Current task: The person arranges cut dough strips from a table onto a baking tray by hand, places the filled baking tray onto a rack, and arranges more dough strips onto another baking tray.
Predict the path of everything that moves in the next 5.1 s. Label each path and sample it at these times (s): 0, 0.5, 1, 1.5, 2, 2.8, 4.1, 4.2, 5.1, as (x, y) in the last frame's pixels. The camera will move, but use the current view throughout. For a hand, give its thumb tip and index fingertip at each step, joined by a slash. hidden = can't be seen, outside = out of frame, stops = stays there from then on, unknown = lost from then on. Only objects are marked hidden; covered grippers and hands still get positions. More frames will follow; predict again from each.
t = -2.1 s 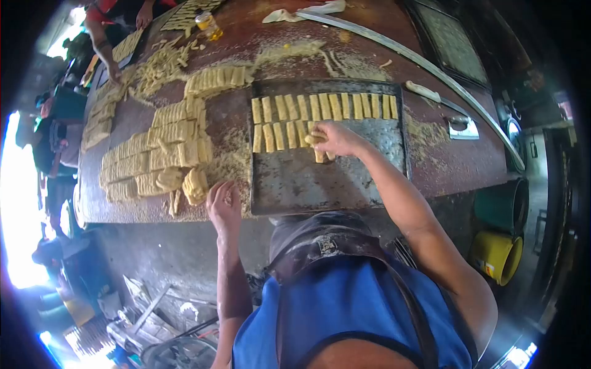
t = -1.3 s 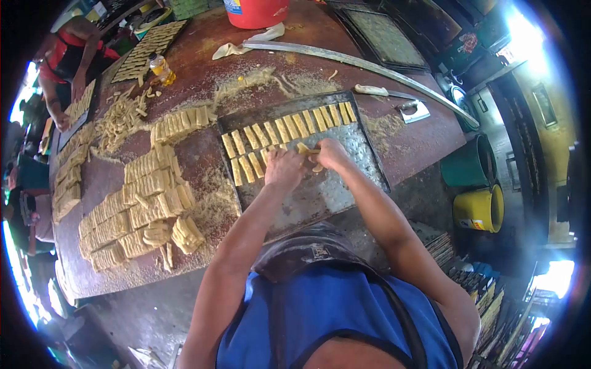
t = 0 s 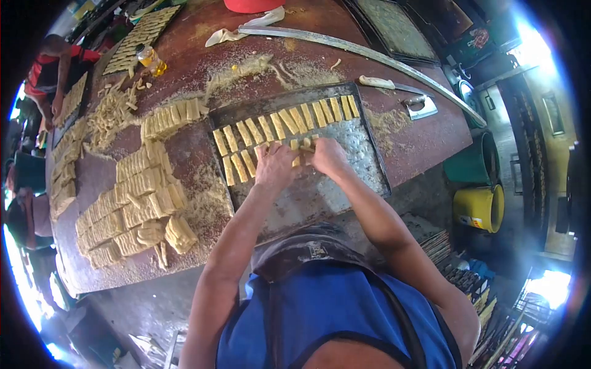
small bunch of dough strips: (305, 148) (312, 143) (321, 142) (333, 145) (317, 142) (317, 142) (317, 142) (317, 142) hidden
handful of dough strips: (181, 232) (181, 232) (181, 232) (181, 232) (181, 232) (172, 223) (343, 135) (339, 127) (354, 126)
left hand: (298, 169)/(295, 153) (305, 166)/(303, 148) (316, 160)/(314, 145) (328, 157)/(325, 140) (226, 217)/(216, 208) (175, 244)/(164, 236) (317, 184)/(304, 172) (312, 182)/(300, 172) (354, 130)/(347, 119)
right hand: (308, 154)/(312, 150) (311, 140)/(319, 139) (322, 147)/(327, 138) (334, 143)/(339, 135) (332, 126)/(333, 125) (175, 230)/(181, 210) (342, 142)/(342, 130) (338, 134)/(338, 121) (362, 126)/(362, 120)

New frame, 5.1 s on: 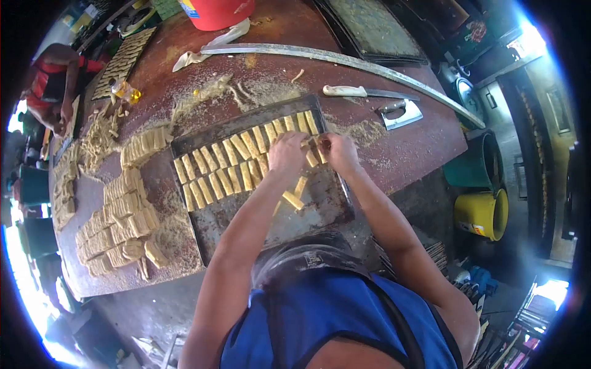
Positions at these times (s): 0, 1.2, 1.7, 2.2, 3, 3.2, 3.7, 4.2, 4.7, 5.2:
handful of dough strips: (312, 145) (301, 157) (301, 157) (301, 157) (301, 157) (301, 157) hidden hidden hidden hidden
handful of dough strips: (156, 252) (156, 252) (156, 252) (156, 252) (156, 252) (156, 252) (156, 252) (147, 251) (168, 237) (238, 207)
single dough strip: (300, 187) (300, 187) (300, 187) (300, 187) (239, 208) (224, 209) (222, 213) (222, 213) hidden hidden
left hand: (309, 150)/(302, 139) (205, 228)/(198, 215) (205, 245)/(196, 227) (207, 241)/(195, 222) (220, 237)/(212, 221) (214, 235)/(205, 220) (150, 260)/(146, 253) (152, 262)/(145, 253) (167, 243)/(169, 235) (222, 218)/(212, 203)
right hand: (321, 145)/(322, 137) (219, 217)/(227, 206) (212, 225)/(212, 216) (208, 216)/(211, 210) (240, 218)/(240, 206) (225, 212)/(224, 205) (155, 246)/(163, 244) (149, 258)/(149, 245) (164, 238)/(165, 226) (233, 207)/(238, 195)

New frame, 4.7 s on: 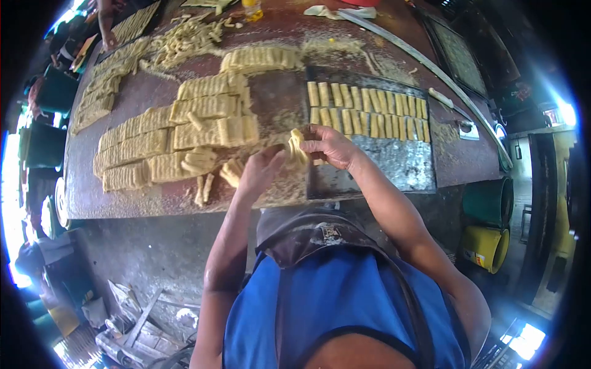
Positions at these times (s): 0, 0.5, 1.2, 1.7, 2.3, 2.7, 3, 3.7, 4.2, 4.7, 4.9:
handful of dough strips: (296, 148) (361, 148) (371, 152) (375, 153) (371, 149) (371, 149) (371, 149) (371, 149) hidden hidden hidden
small bunch of dough strips: (232, 172) (232, 172) (232, 172) (232, 172) (232, 172) (232, 172) (231, 164) (259, 152) (369, 156) (401, 146) (403, 151)
few dough strips: hidden hidden hidden hidden hidden hidden hidden (251, 167) (299, 146) stops
left hand: (284, 156)/(281, 150) (356, 150)/(349, 133) (368, 164)/(370, 149) (373, 169)/(373, 153) (363, 156)/(361, 139) (225, 171)/(219, 167) (223, 175)/(226, 170) (237, 164)/(231, 158) (306, 148)/(298, 139) (396, 145)/(393, 133) (394, 159)/(396, 147)
right hand: (300, 145)/(295, 135) (363, 145)/(365, 138) (373, 147)/(380, 144) (377, 148)/(384, 145) (397, 138)/(395, 135) (291, 150)/(290, 145) (225, 175)/(235, 160) (259, 157)/(261, 146) (375, 162)/(368, 149) (403, 148)/(405, 141) (403, 151)/(403, 145)

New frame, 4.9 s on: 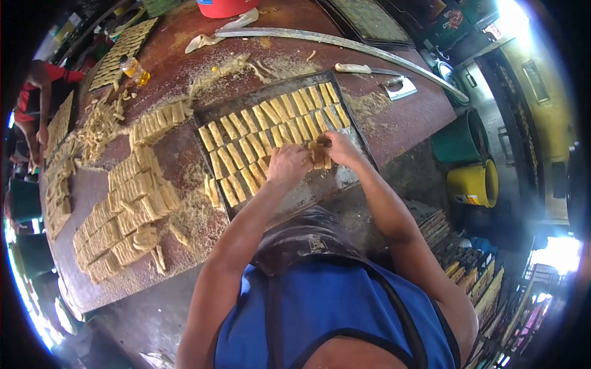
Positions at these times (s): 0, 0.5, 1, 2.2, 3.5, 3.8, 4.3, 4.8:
small bunch of dough strips: (318, 152) (321, 152) (319, 151) (330, 150) (299, 163) (299, 163) hidden hidden
single dough strip: (179, 234) (179, 234) (179, 234) (179, 234) (179, 234) (176, 233) (237, 161) (347, 141)
short dough strip: hidden hidden hidden hidden hidden (162, 254) (163, 256) (202, 226)
left hand: (310, 166)/(307, 152) (313, 153)/(308, 143) (311, 164)/(308, 153) (327, 167)/(318, 150) (158, 246)/(154, 244) (166, 259)/(158, 255) (152, 250)/(149, 245) (192, 221)/(191, 218)
right hand: (319, 150)/(319, 144) (322, 153)/(319, 143) (317, 150)/(317, 142) (330, 149)/(333, 140) (259, 109)/(259, 101) (183, 238)/(189, 231) (243, 167)/(244, 155) (345, 137)/(347, 134)

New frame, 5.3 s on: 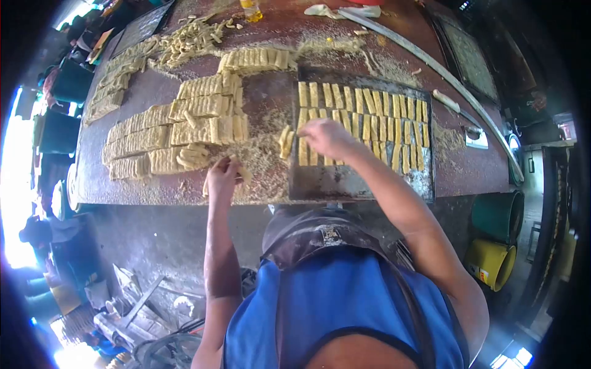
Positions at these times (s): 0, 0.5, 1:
few dough strips: (286, 141) (274, 135) (289, 127)
single dough strip: (244, 127) (244, 127) (266, 132)
left hand: (237, 160)/(236, 158) (233, 150)/(233, 142) (259, 132)/(264, 132)
right hand: (306, 137)/(297, 136) (271, 145)/(276, 136) (281, 124)/(282, 125)

